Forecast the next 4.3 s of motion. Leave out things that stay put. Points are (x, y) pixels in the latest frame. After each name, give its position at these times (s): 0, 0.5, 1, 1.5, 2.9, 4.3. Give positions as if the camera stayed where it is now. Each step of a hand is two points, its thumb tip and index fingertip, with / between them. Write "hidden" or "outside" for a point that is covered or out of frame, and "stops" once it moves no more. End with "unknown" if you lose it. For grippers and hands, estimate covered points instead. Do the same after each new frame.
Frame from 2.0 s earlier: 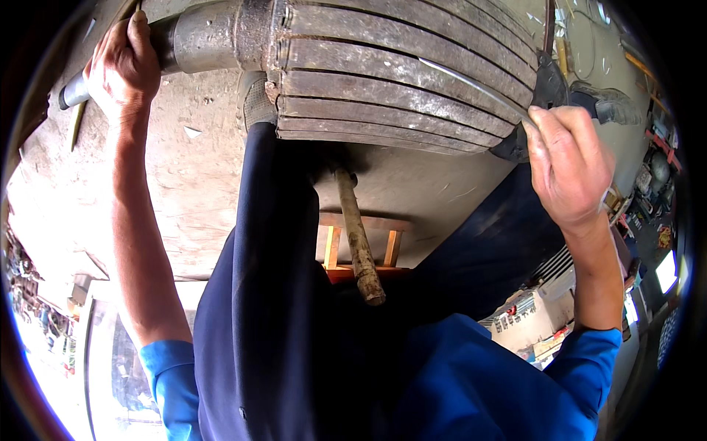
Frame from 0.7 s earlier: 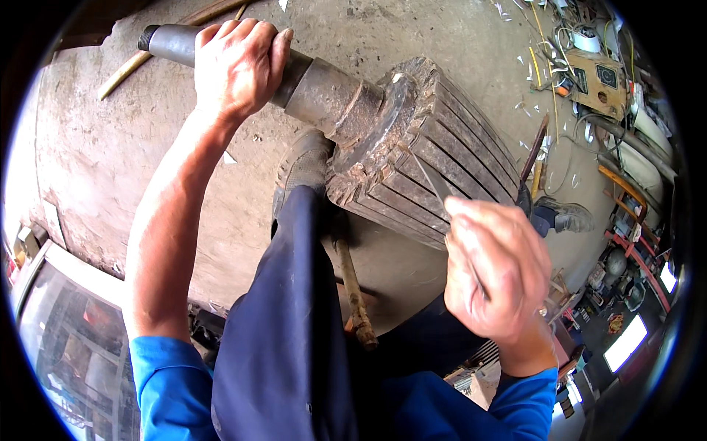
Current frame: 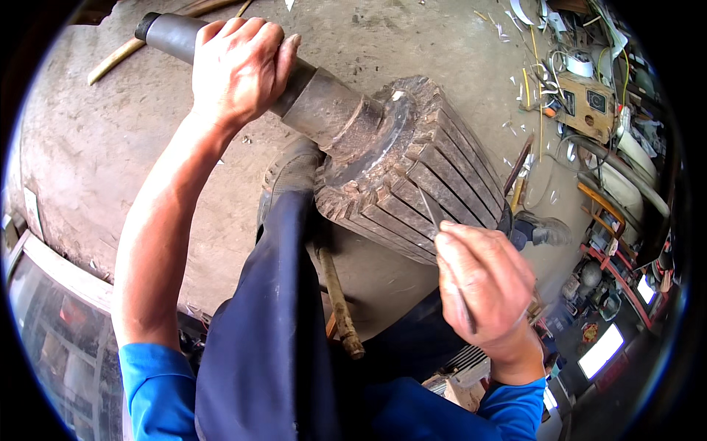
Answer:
serrated metal scraper blade: (442, 237) (438, 224) (442, 233) (471, 239) (458, 248) (431, 248)
left hand: (294, 39)/(274, 46) (287, 39)/(270, 43) (278, 43)/(266, 45) (261, 53)/(254, 53) (269, 49)/(257, 52) (313, 44)/(297, 52)
right hand: (442, 263)/(444, 235) (436, 242)/(439, 223) (430, 230)/(433, 205) (454, 245)/(463, 228) (436, 249)/(457, 228) (420, 238)/(427, 228)

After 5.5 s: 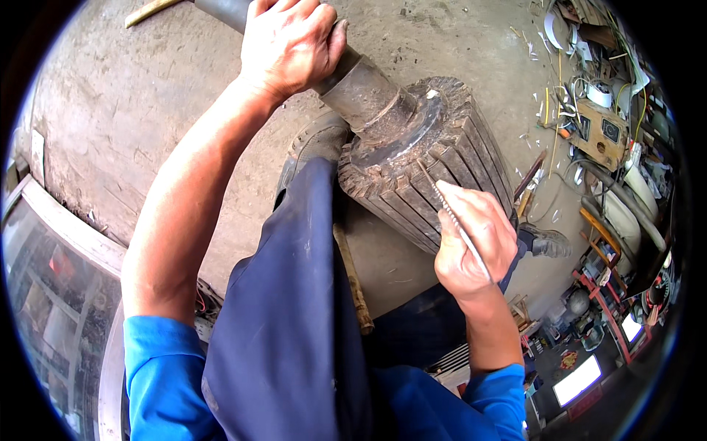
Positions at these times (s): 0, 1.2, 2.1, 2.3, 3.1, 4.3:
serrated metal scraper blade: (455, 220) (487, 212) (528, 206) (516, 219) (526, 154) (540, 163)
large slotted motor rotor with shaft: (420, 157) (422, 152) (463, 132) (459, 132) (449, 137) (450, 142)
left hand: (372, 27)/(355, 30) (385, 18)/(363, 19) (432, 196)/(449, 182) (427, 197)/(443, 185) (435, 208)/(453, 191) (434, 208)/(453, 200)
right hand: (447, 208)/(457, 196) (472, 205)/(484, 192) (507, 194)/(540, 185) (503, 208)/(525, 198) (513, 148)/(511, 139) (524, 159)/(520, 146)

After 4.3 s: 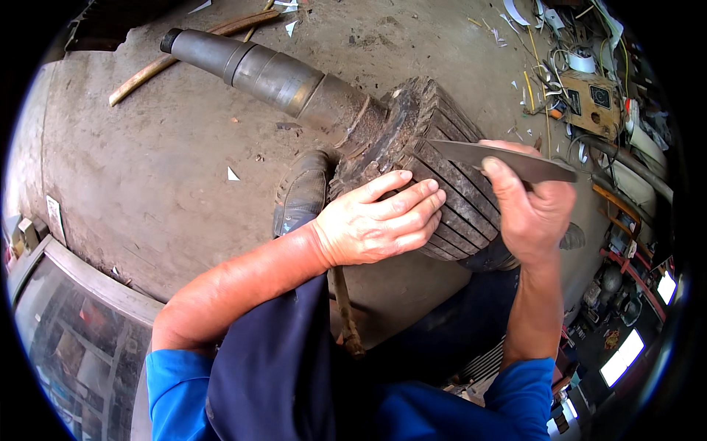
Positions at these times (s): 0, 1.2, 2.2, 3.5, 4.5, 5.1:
serrated metal scraper blade: (503, 161) (467, 120) (462, 244) (452, 230) (484, 253) (479, 259)
large slotted motor rotor with shaft: (414, 160) (415, 151) (404, 173) (402, 179) (405, 182) (404, 170)
left hand: (411, 229)/(428, 218) (409, 227)/(427, 205) (371, 252)/(394, 245) (399, 265)/(421, 254) (385, 247)/(399, 246) (356, 238)/(384, 224)
right hand: (483, 162)/(476, 149) (448, 137)/(455, 126) (460, 259)/(477, 247) (469, 250)/(474, 248) (507, 274)/(510, 274) (491, 284)/(497, 287)

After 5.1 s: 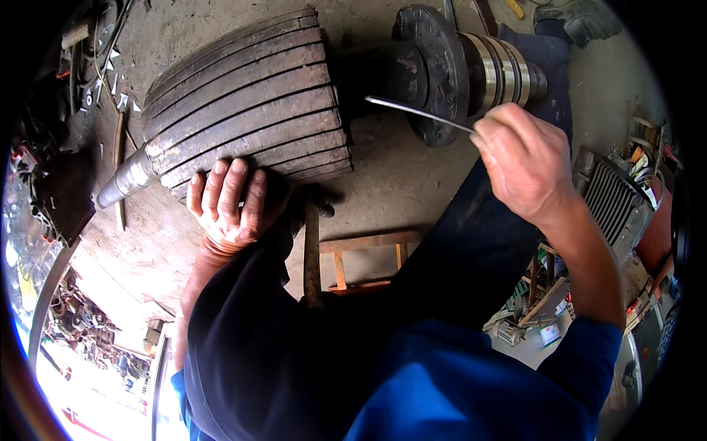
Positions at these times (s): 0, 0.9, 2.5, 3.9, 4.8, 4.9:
serrated metal scraper blade: (425, 115) (417, 106) (266, 148) (320, 129) (339, 118) (337, 117)
large slotted motor rotor with shaft: (260, 105) (256, 106) (274, 118) (269, 120) (294, 119) (296, 118)
left hand: (287, 187)/(262, 171) (287, 186)/(277, 170) (323, 211)/(332, 180) (328, 224)/(341, 180) (340, 245)/(352, 220) (342, 244)/(352, 220)
right hand: (481, 137)/(489, 137) (474, 112)/(473, 100) (306, 151)/(285, 142) (373, 132)/(333, 108) (381, 120)/(352, 103) (374, 121)/(344, 104)

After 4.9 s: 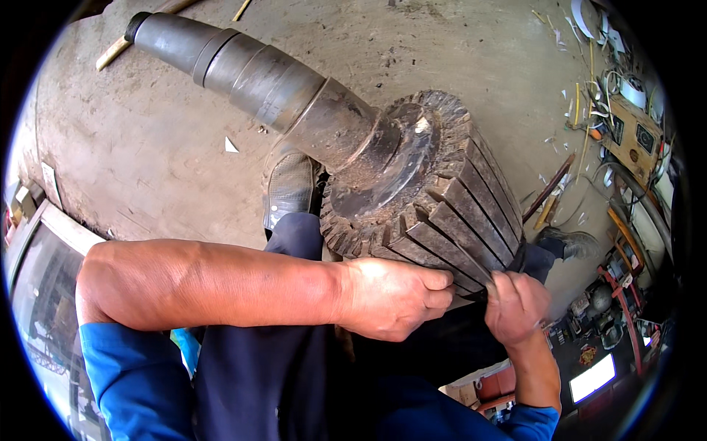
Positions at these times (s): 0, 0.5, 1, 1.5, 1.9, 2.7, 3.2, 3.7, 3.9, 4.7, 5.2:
serrated metal scraper blade: (470, 256) (465, 273) (455, 267) (440, 242) (509, 290) (520, 253) (508, 281) (484, 285) (509, 262) (457, 292) (497, 296)
large slotted motor rotor with shaft: (422, 198) (416, 198) (411, 189) (436, 189) (472, 207) (435, 193) (432, 192) (431, 192) (433, 190) (431, 193) (432, 197)
left hand: (393, 320)/(403, 304) (377, 330)/(387, 315) (372, 320)/(383, 305) (394, 317)/(403, 311) (432, 259)/(442, 224) (359, 296)/(393, 182) (359, 282)/(395, 184) (365, 283)/(397, 185) (367, 280)/(399, 182) (371, 282)/(404, 181) (365, 285)/(402, 187)
right hand: (487, 284)/(493, 271) (484, 293)/(488, 275) (475, 300)/(480, 276) (465, 282)/(473, 259) (519, 313)/(533, 302) (516, 280)/(524, 255) (488, 295)/(508, 269) (474, 314)/(502, 287) (485, 287)/(505, 267) (442, 299)/(462, 280) (486, 320)/(507, 298)

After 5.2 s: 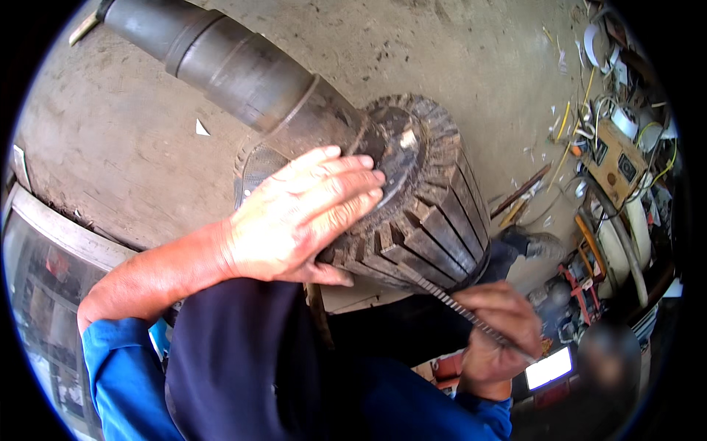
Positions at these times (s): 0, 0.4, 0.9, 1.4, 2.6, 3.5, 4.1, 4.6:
serrated metal scraper blade: (460, 309) (481, 302) (422, 317) (440, 300) (478, 280) (457, 305) (452, 316) (455, 301)
large slotted motor rotor with shaft: (407, 196) (412, 194) (409, 194) (400, 197) (392, 199) (403, 197) (382, 199) (407, 192)
left hand: (333, 277)/(379, 189) (311, 265)/(368, 184) (309, 266)/(364, 183) (301, 264)/(370, 185) (313, 268)/(377, 189) (316, 255)/(348, 187) (280, 189)/(269, 156) (314, 272)/(336, 185)
right hand: (448, 328)/(469, 313) (457, 309)/(483, 294) (408, 307)/(426, 292) (418, 301)/(434, 287) (468, 284)/(482, 269) (443, 294)/(452, 284) (433, 308)/(441, 304) (421, 290)/(441, 278)

